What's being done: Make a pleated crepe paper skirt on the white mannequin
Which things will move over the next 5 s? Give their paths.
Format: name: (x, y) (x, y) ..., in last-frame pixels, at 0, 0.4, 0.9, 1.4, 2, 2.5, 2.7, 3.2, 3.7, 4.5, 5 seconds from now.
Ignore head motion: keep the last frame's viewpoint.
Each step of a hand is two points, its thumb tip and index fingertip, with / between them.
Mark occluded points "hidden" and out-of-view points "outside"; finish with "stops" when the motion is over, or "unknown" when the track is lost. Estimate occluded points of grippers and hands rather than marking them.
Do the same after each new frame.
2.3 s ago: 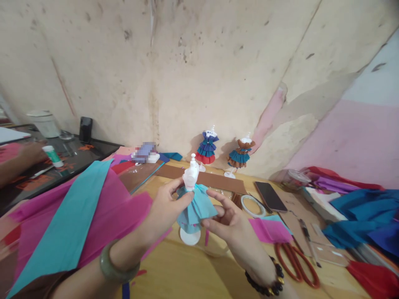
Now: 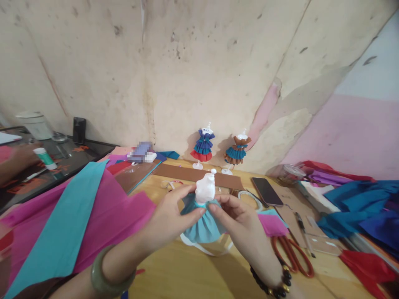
white mannequin with turquoise and pink pleated skirt: (203, 211) (202, 212) (202, 214) (201, 215) (202, 214) (202, 215) (201, 212) (193, 205) (192, 207) (188, 203) (194, 205)
left hand: (204, 208)/(206, 190) (201, 210)/(206, 189) (201, 211)/(208, 192) (202, 211)/(205, 193) (203, 210)/(208, 197) (208, 211)/(209, 197) (205, 206)/(206, 197) (196, 194)/(199, 191) (197, 193)/(198, 192) (193, 188)/(193, 183) (195, 198)/(200, 189)
right hand: (209, 205)/(208, 206) (208, 209)/(209, 213) (209, 212)/(208, 213) (208, 216)/(205, 222) (205, 214)/(208, 217) (205, 213)/(208, 215) (209, 209)/(209, 208) (209, 227)/(198, 225) (213, 224)/(203, 224) (207, 222)/(200, 221) (211, 213)/(212, 201)

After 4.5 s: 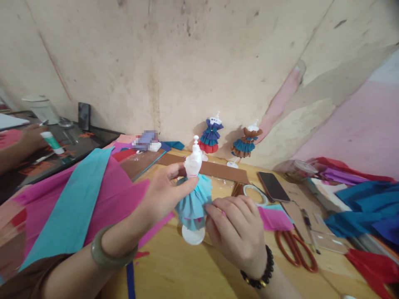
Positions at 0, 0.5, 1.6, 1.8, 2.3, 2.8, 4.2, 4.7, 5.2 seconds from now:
white mannequin with turquoise and pink pleated skirt: (193, 193) (200, 195) (203, 200) (205, 203) (207, 202) (207, 202) (207, 201) (201, 192) (198, 194)
left hand: (200, 177)/(200, 173) (202, 188)/(207, 179) (204, 197)/(208, 174) (206, 199)/(209, 175) (207, 199)/(212, 172) (208, 200)/(209, 174) (211, 200)/(215, 182) (203, 184)/(204, 165) (200, 179)/(198, 165)
right hand: (212, 213)/(206, 211) (218, 204)/(219, 192) (210, 203)/(221, 177) (218, 200)/(226, 174) (217, 199)/(226, 174) (218, 198)/(225, 174) (213, 199)/(225, 171) (224, 206)/(216, 195) (205, 214)/(199, 215)

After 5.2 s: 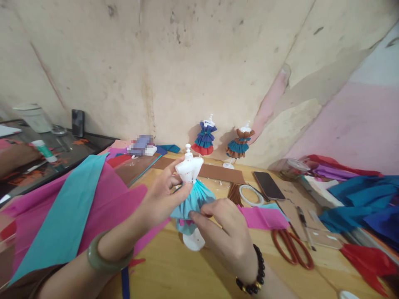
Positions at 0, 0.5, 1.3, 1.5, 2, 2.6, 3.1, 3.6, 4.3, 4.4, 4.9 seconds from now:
white mannequin with turquoise and pink pleated skirt: (191, 198) (191, 202) (189, 202) (188, 201) (189, 199) (193, 200) (205, 207) (219, 203) (211, 227) (207, 228) (197, 211)
left hand: (193, 182)/(191, 168) (195, 183)/(190, 166) (194, 183)/(189, 166) (194, 182)/(188, 167) (193, 181)/(190, 165) (196, 196)/(199, 170) (212, 210)/(198, 169) (202, 194)/(192, 167) (213, 207)/(210, 182) (215, 210)/(211, 184) (204, 190)/(191, 164)
right hand: (199, 217)/(193, 218) (203, 221)/(192, 221) (196, 235)/(186, 237) (198, 230)/(186, 237) (210, 226)/(195, 222) (210, 210)/(196, 201) (205, 202)/(218, 175) (232, 186)/(234, 163) (220, 197)/(206, 176) (216, 200)/(202, 177) (211, 196)/(204, 188)

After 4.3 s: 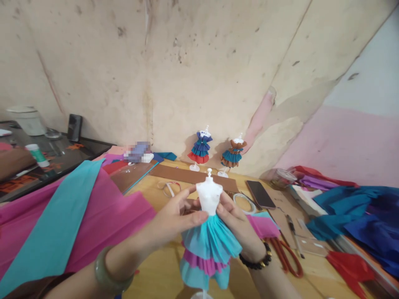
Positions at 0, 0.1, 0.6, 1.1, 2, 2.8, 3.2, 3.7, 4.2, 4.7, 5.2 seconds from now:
white mannequin with turquoise and pink pleated skirt: (208, 233) (204, 235) (194, 219) (195, 221) (188, 213) (186, 206) (189, 208) (203, 224) (198, 215) stops
left hand: (210, 214)/(207, 191) (212, 217)/(207, 192) (202, 198)/(188, 173) (202, 203)/(204, 186) (195, 190)/(187, 183) (193, 186)/(184, 177) (194, 190)/(190, 176) (207, 225)/(203, 188) (198, 206)/(194, 199) (198, 204)/(197, 201) (200, 207)/(201, 203)
right hand: (216, 204)/(203, 184) (212, 207)/(199, 185) (207, 204)/(201, 196) (203, 207)/(197, 203) (198, 222)/(192, 220) (190, 233)/(182, 227) (217, 206)/(213, 201) (208, 213)/(201, 197) (204, 211)/(195, 204) stops

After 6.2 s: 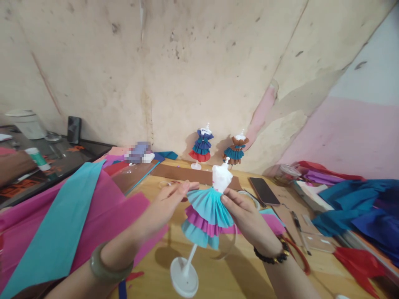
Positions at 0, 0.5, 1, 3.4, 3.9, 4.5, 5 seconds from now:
white mannequin with turquoise and pink pleated skirt: (211, 210) (217, 207) (228, 195) (185, 170) (195, 185) (192, 185) (193, 189)
left hand: (190, 180)/(201, 185) (190, 187)/(190, 179) (211, 226)/(204, 234) (187, 194)/(185, 197) (189, 199)/(188, 194) (173, 182)/(172, 176) (189, 189)/(192, 178)
right hand: (220, 196)/(210, 194) (226, 187)/(217, 192) (236, 182)/(227, 182) (232, 187)/(220, 175) (195, 216)/(195, 200) (201, 190)/(208, 171) (196, 185)/(196, 178)

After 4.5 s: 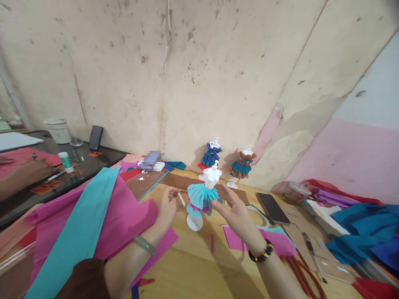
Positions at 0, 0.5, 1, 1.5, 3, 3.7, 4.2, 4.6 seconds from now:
left hand: (184, 191)/(183, 185) (202, 199)/(204, 188) (199, 201)/(197, 184) (196, 199)/(193, 193) (203, 199)/(196, 193) (200, 201)/(197, 186) stops
right hand: (213, 200)/(218, 183) (208, 195)/(208, 188) (211, 200)/(212, 186) (216, 211)/(213, 214) (205, 212)/(201, 211) (207, 209)/(207, 221) (209, 203)/(213, 186) (206, 205)/(210, 186)

